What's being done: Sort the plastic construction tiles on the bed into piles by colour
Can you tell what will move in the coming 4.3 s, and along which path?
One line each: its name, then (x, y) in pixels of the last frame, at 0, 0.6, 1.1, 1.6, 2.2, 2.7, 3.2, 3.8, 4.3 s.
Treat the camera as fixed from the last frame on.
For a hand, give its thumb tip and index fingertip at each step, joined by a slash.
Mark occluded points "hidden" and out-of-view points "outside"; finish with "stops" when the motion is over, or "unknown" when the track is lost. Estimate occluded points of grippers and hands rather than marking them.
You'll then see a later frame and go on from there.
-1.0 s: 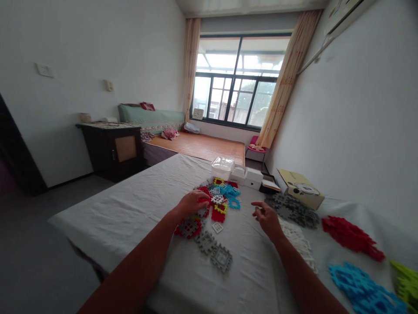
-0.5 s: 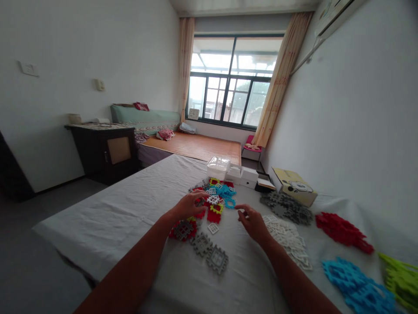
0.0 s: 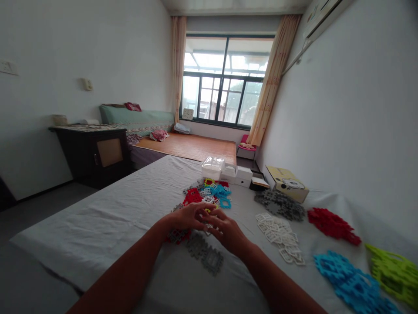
small grey lattice tile: hidden hidden hidden hidden hidden (226, 212) (270, 197) hidden hidden
left hand: (207, 232)/(217, 208) (203, 201)/(206, 197) (193, 195)/(196, 193) (189, 214)/(193, 202) (207, 228)/(217, 207) (202, 201)/(205, 198) (202, 202)/(206, 199) (192, 199)/(195, 196) (203, 218)/(208, 213)
right hand: (208, 230)/(202, 219) (248, 205)/(247, 204) (254, 204)/(251, 200) (241, 214)/(235, 213) (212, 231)/(206, 221) (230, 214)/(229, 212) (267, 195)/(268, 194) (237, 213)/(232, 211) (222, 220)/(217, 206)

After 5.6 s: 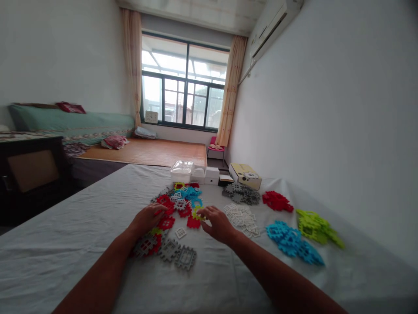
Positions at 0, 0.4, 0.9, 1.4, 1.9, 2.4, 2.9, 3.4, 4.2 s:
lime green toothed tile: (197, 214) (303, 210) hidden hidden hidden hidden hidden hidden hidden
grey square frame tile: (186, 257) (186, 257) (186, 257) (184, 237) (196, 217) (200, 220) (233, 203) (257, 191) hidden
grey toothed lattice tile: (170, 249) (170, 249) (170, 249) (173, 239) hidden hidden hidden hidden hidden
left hand: (166, 212)/(169, 212) (168, 212)/(171, 212) (169, 214)/(172, 209) (162, 251)/(165, 222) (155, 224)/(151, 214) (154, 198)/(155, 193) (149, 204)/(155, 200) (151, 206)/(157, 203) (152, 206)/(158, 203)
right hand: (204, 224)/(198, 218) (305, 212)/(304, 209) (240, 227)/(235, 222) (184, 247)/(180, 229) (199, 221)/(198, 211) (198, 228)/(196, 214) (214, 200)/(214, 198) (252, 190)/(255, 189) (195, 223)/(191, 213)

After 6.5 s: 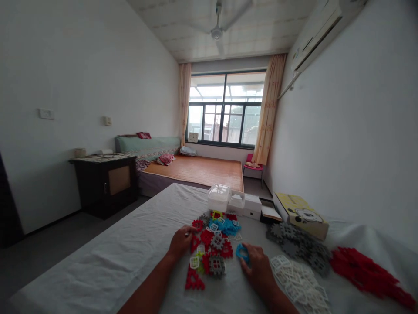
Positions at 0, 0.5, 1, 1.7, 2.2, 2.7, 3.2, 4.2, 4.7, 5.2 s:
blue square frame tile: (242, 253) (244, 258) outside hidden hidden hidden hidden hidden hidden hidden
lime green square frame tile: hidden hidden hidden (220, 215) (216, 217) (222, 224) (229, 232) stops
left hand: (192, 234)/(198, 232) (193, 234)/(199, 233) (195, 232)/(199, 230) (200, 231)/(203, 231) (199, 228)/(201, 223) (201, 230)/(204, 226) stops
right hand: (244, 258)/(243, 245) (245, 265)/(242, 249) outside (238, 225)/(235, 217) (227, 226)/(223, 227) (206, 215)/(206, 212) (224, 208)/(222, 212) (244, 241)/(242, 236) (253, 237)/(250, 232) outside/(402, 313)

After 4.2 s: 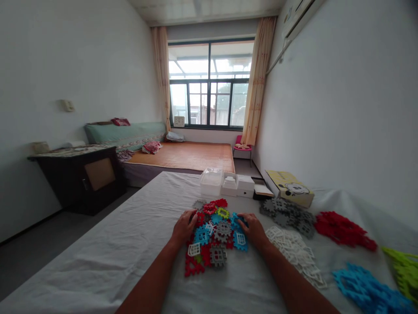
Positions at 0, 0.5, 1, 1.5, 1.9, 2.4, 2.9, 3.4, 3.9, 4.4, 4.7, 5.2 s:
blue open-centred tile: hidden hidden (244, 227) (237, 225) (237, 229) (259, 231) hidden hidden hidden hidden hidden hidden
solid blue square tile: (240, 242) (240, 242) (240, 242) (240, 242) (240, 242) (240, 242) (240, 242) (240, 242) (242, 250) (242, 248) (243, 244) (338, 243)
small white square tile: (240, 239) (240, 239) (240, 239) (240, 239) (240, 239) (240, 239) (240, 239) (242, 249) hidden hidden hidden hidden
right hand: (239, 220)/(237, 216) (249, 217)/(245, 213) (376, 264)/(371, 260) (238, 235)/(237, 223) (240, 236)/(238, 234) (268, 224)/(265, 226) (383, 264)/(384, 268) (243, 261)/(238, 243) (243, 246)/(241, 242) (249, 253)/(245, 238) (244, 254)/(237, 245) (344, 242)/(339, 232)

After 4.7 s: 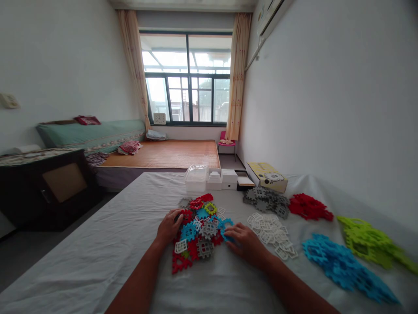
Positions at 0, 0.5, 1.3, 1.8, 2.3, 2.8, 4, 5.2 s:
solid blue square tile: (228, 234) (308, 220) hidden hidden hidden hidden hidden hidden
blue toothed frame tile: (226, 223) (226, 223) (226, 227) (231, 221) (324, 227) hidden hidden hidden
blue gear tile: hidden hidden hidden hidden hidden (217, 223) (261, 219) hidden
grey gear tile with grid centre: (209, 228) (209, 228) (209, 228) (209, 228) (209, 228) (209, 228) (209, 228) (218, 233)
right hand: (229, 242)/(223, 236) (309, 218)/(306, 210) (228, 235)/(225, 223) (234, 221)/(230, 219) (327, 223)/(322, 221) (237, 230)/(228, 219) (267, 217)/(264, 210) (222, 240)/(215, 232)

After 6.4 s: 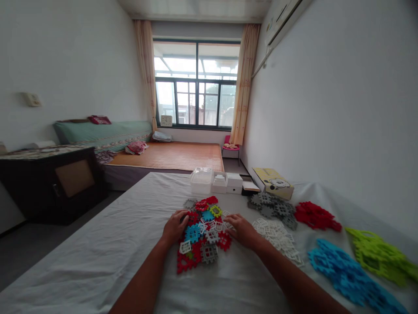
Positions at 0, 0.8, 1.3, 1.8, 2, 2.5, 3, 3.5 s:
grey square grid tile: (209, 253) (209, 253) (209, 253) (209, 253) (209, 253) (224, 251) stops
small white frame tile: (227, 225) (255, 224) hidden hidden hidden hidden hidden hidden
small white triangle tile: (227, 213) (227, 213) (232, 223) (251, 219) hidden hidden hidden hidden
red square frame tile: (224, 241) (224, 241) (224, 241) (224, 241) (224, 241) (228, 236) (230, 233) (234, 227)
right hand: (229, 228)/(224, 222) (254, 217)/(250, 215) (232, 227)/(229, 223) (252, 219)/(247, 215) (241, 223)/(238, 217) (231, 246)/(219, 232) (234, 241)/(224, 219) (236, 225)/(230, 219)

